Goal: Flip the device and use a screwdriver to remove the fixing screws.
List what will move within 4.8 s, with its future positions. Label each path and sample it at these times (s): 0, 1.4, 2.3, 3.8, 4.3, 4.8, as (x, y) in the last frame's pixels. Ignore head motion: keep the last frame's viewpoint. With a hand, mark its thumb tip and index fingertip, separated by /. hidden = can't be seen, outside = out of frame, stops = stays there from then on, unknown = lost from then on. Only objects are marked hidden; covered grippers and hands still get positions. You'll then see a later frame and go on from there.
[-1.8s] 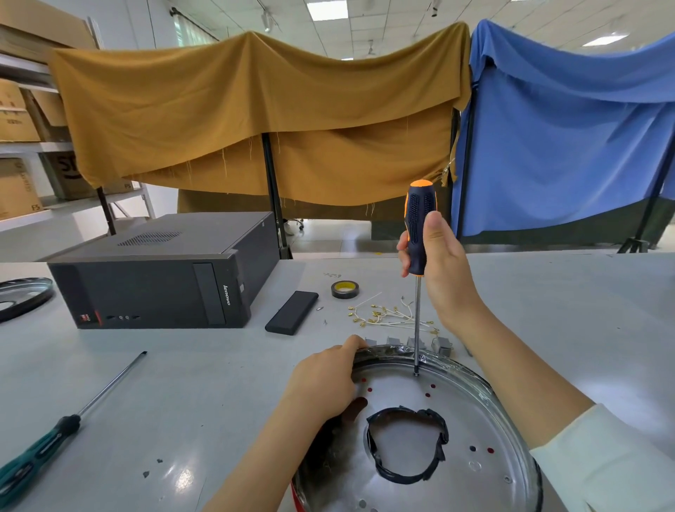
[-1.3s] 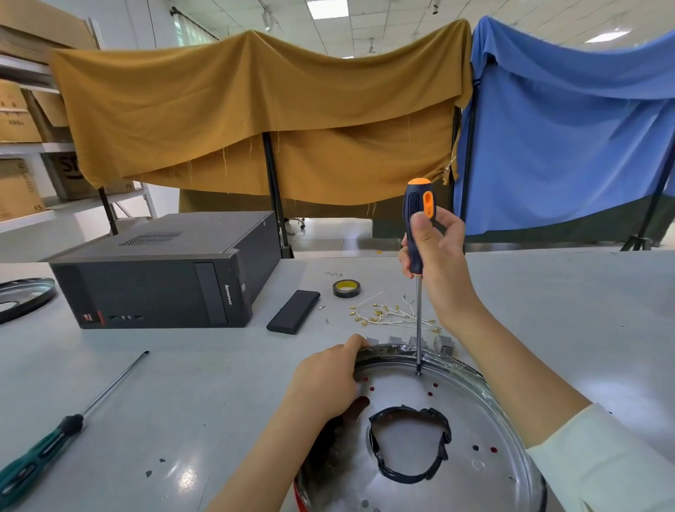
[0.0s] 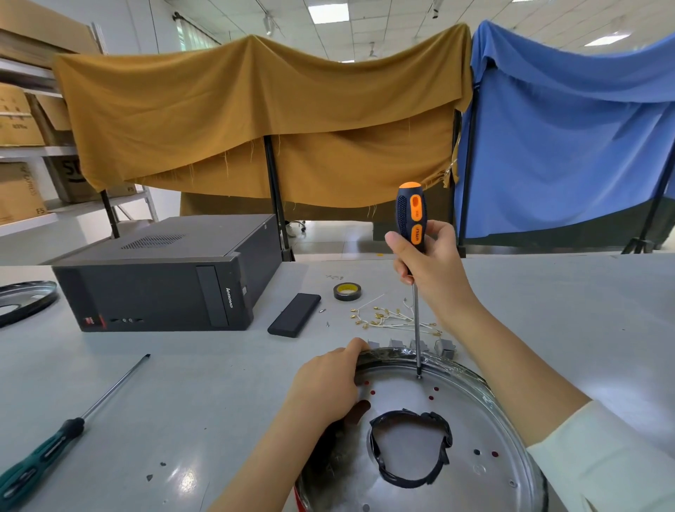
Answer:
navy and orange screwdriver: (413, 262) (438, 244) (437, 276) (403, 360) (423, 363) (385, 369)
round red appliance with metal base plate: (419, 453) (418, 458) (418, 458) (418, 458) (411, 476) (426, 487)
small metal screw: (419, 376) (393, 368) (308, 336) (319, 326) stops
left hand: (358, 379)/(368, 344) (397, 376)/(397, 359) (306, 339)/(308, 332) (313, 322)/(319, 320) (319, 400)/(307, 416) (362, 374)/(353, 368)
right hand: (389, 233)/(409, 228) (445, 199)/(431, 201) (387, 283)/(378, 280) (399, 362)/(394, 356) (430, 362)/(422, 355) (388, 364)/(381, 359)

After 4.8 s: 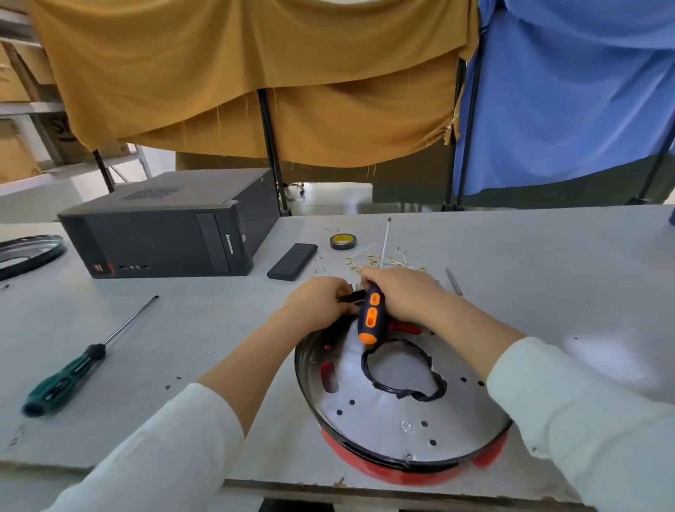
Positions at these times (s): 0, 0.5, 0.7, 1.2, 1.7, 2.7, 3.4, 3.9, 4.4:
navy and orange screwdriver: (374, 300) (434, 287) (420, 283) (423, 207) (409, 191) (405, 205) (400, 201) (404, 199) (408, 199)
round red appliance with metal base plate: (404, 384) (396, 367) (394, 369) (396, 367) (396, 361) (397, 362) (400, 361) (400, 355) (401, 355)
left hand: (354, 305)/(346, 301) (318, 314)/(329, 298) (331, 305)/(344, 290) (357, 294)/(375, 282) stops
right hand: (377, 296)/(371, 291) (432, 308)/(437, 293) (418, 291)/(413, 276) (399, 208)/(426, 226) (390, 194)/(413, 205) (391, 206)/(407, 218) (383, 198)/(400, 204) (377, 183)/(388, 185) (375, 182)/(407, 188)

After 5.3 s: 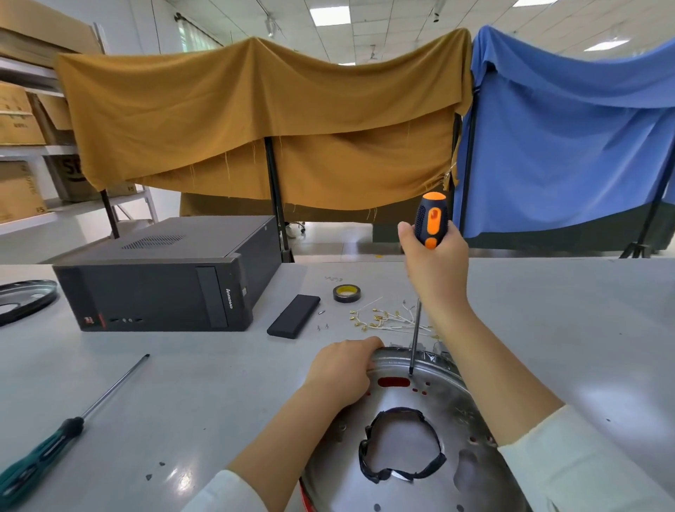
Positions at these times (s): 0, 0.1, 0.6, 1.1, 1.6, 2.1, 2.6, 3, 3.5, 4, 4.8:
navy and orange screwdriver: (425, 267) (420, 267) (421, 268) (426, 268) (427, 268) (432, 269) (434, 269) (412, 269) stops
right hand: (401, 227)/(414, 235) (390, 240)/(408, 240) (394, 235)/(412, 235) (399, 242)/(414, 242) (400, 235)/(415, 238) (410, 222)/(426, 233) (409, 226)/(428, 232) (379, 237)/(397, 240) (375, 241)/(398, 248) (381, 238)/(404, 252) (375, 242)/(391, 245)

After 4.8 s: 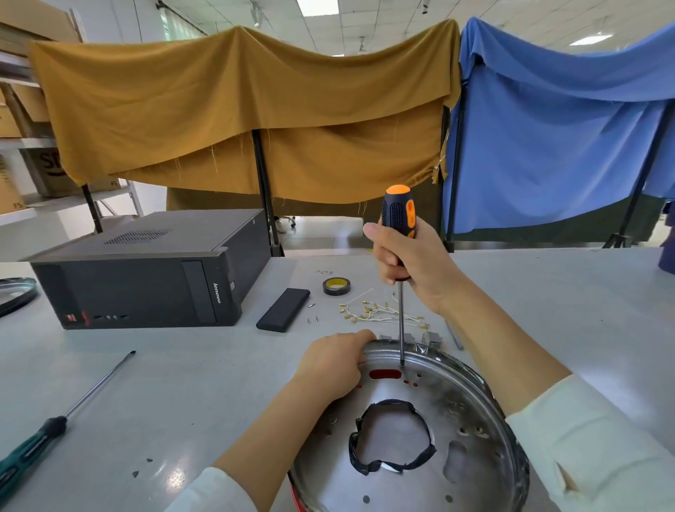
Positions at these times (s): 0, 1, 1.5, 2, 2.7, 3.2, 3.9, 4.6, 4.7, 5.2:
navy and orange screwdriver: (400, 262) (410, 262) (417, 260) (410, 258) (405, 259) stops
right hand: (362, 232)/(379, 235) (431, 208)/(395, 218) (423, 218)/(395, 224) (410, 222)/(409, 226) (417, 218)/(385, 227) (423, 215)/(385, 222) (421, 214)/(394, 221) (398, 224)/(400, 223) (409, 218)/(391, 223) (409, 215)/(387, 218)

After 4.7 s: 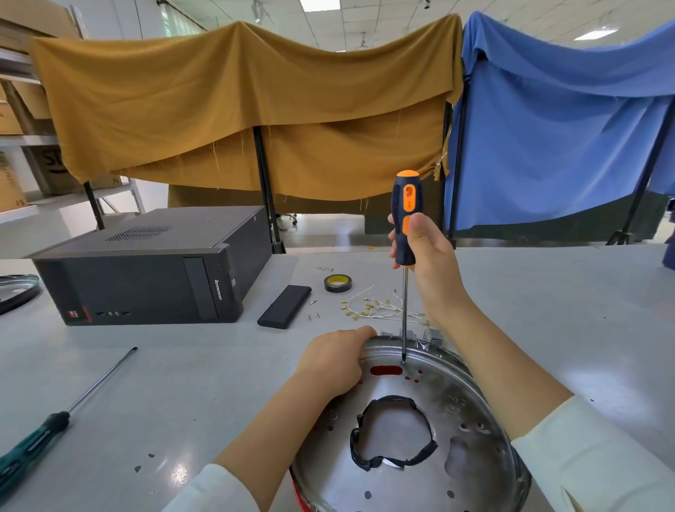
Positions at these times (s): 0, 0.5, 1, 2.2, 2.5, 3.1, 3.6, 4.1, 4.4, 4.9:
navy and orange screwdriver: (406, 253) (405, 252) (402, 251) (403, 251) (404, 251) (409, 237) (423, 236) (377, 284) (396, 334) (393, 337)
small metal screw: (404, 360) (402, 360) (403, 360) (405, 359) (406, 359) (401, 353) (388, 338) (293, 333) (296, 331) (300, 328)
left hand: (354, 353)/(376, 332) (351, 356)/(374, 334) (350, 356)/(375, 334) (354, 356)/(376, 329) (370, 345)/(384, 337) (396, 358)/(393, 340) (383, 335)/(386, 339) (288, 330)/(290, 335) (287, 324)/(292, 326) (302, 318)/(305, 316)
right hand: (411, 214)/(392, 218) (410, 211)/(388, 213) (403, 211)/(386, 213) (402, 215)/(390, 219) (390, 223)/(395, 222) (414, 200)/(393, 201) (424, 196)/(409, 200) (350, 305)/(363, 300) (371, 352)/(382, 349) (377, 346)/(388, 350)

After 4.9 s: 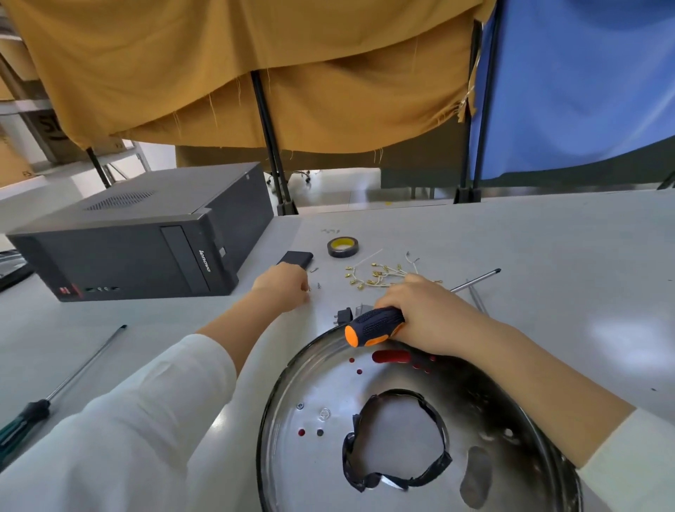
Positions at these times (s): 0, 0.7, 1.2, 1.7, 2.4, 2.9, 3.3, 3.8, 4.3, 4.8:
navy and orange screwdriver: (401, 316) (420, 306) (378, 233) (376, 223) (385, 232) (376, 232) (371, 217) (360, 219) (361, 223) (372, 224)
round red appliance with metal base plate: (413, 435) (392, 444) (408, 456) (414, 443) (420, 449) (420, 451) (417, 445) (424, 441) stops
left hand: (300, 289)/(304, 287) (301, 339)/(302, 349) (333, 326)/(333, 313) (326, 333)/(329, 336) (336, 329)/(339, 331) (336, 330)/(339, 331) (339, 327)/(342, 324) stops
right hand: (382, 326)/(393, 331) (391, 317)/(390, 316) (343, 251)/(381, 244) (338, 204)/(370, 243) (357, 209)/(381, 244) (350, 210)/(377, 245) (348, 190)/(368, 208) (335, 211)/(357, 225) (320, 209)/(353, 204) (331, 174)/(352, 182)

